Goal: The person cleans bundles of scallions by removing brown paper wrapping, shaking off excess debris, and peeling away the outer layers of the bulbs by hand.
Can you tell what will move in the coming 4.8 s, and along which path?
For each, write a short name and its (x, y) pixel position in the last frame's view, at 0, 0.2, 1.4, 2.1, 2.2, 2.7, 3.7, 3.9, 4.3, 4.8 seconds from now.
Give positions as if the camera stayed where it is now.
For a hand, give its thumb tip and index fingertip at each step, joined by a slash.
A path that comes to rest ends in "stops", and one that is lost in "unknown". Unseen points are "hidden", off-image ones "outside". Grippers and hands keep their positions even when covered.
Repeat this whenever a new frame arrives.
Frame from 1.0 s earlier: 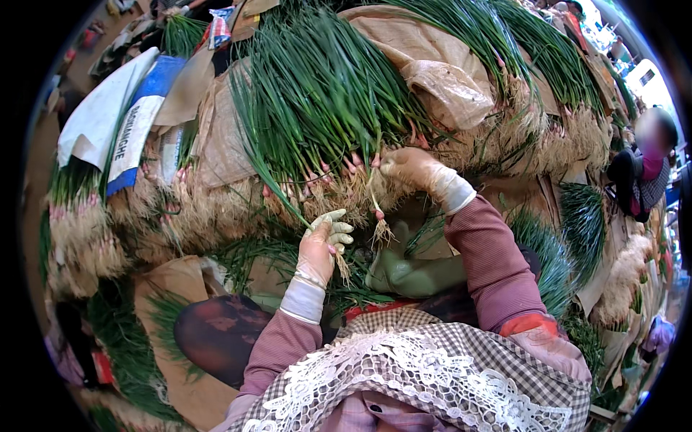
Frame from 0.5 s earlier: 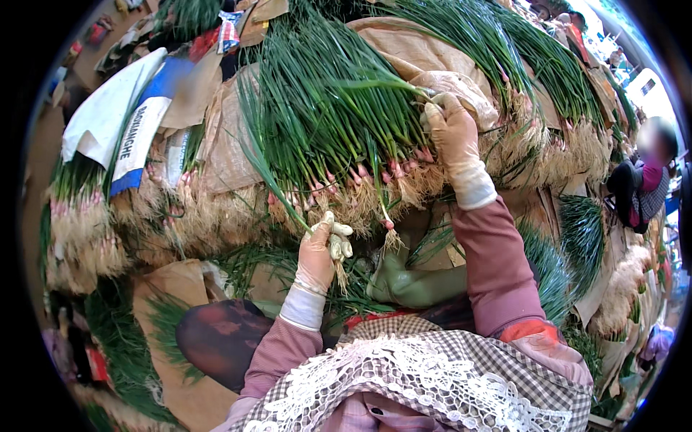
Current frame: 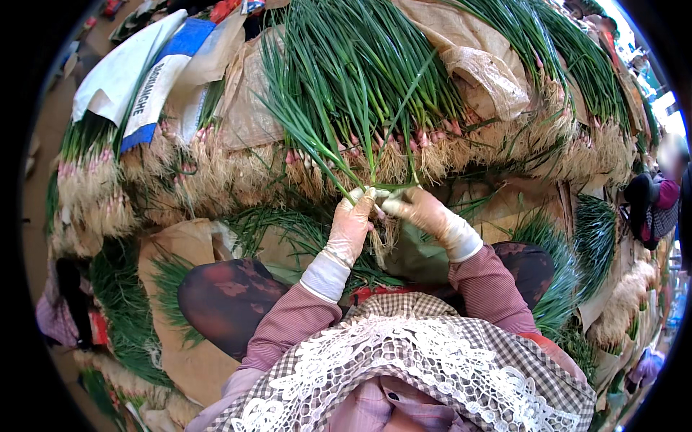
small bunch of scallions: (344, 189) (367, 187) (378, 185) (332, 154) (327, 158) (324, 184) (345, 190) (346, 200) (288, 187) (355, 158)
green scallion stalks: (373, 162) (395, 169) (392, 152) (537, 299) (534, 289) hidden hidden hidden hidden hidden
single scallion with pink bulb: (403, 145) (403, 145) (403, 145) (403, 145) (403, 145) (405, 154) (369, 164) (371, 166) (309, 136) hidden
left hand: (372, 189)/(383, 193) (392, 199)/(401, 212) (398, 199)/(409, 212) (348, 160)/(371, 165) (340, 167)/(365, 167) (350, 182)/(368, 200) (367, 197)/(391, 200) (368, 205)/(384, 203) (312, 179)/(340, 162) (364, 181)/(377, 181)
right hand: (384, 202)/(385, 203) (403, 164)/(405, 171) (401, 181)/(402, 184) (539, 296)/(539, 299) (556, 262)/(553, 264) (412, 191)/(419, 189) (385, 223)/(395, 219) (411, 147)/(423, 146) (445, 102)/(444, 105) (375, 201)/(380, 204)

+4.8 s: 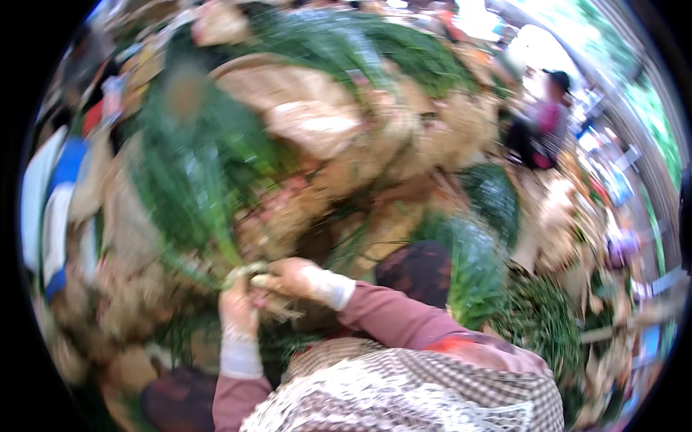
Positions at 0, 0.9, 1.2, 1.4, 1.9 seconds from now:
small bunch of scallions: (225, 251) (227, 254) (224, 261) (226, 263) (222, 268)
right hand: (256, 282)/(265, 281) (270, 230)/(269, 227) (260, 294)/(255, 273) (286, 202)/(282, 215) (271, 221)/(263, 228)

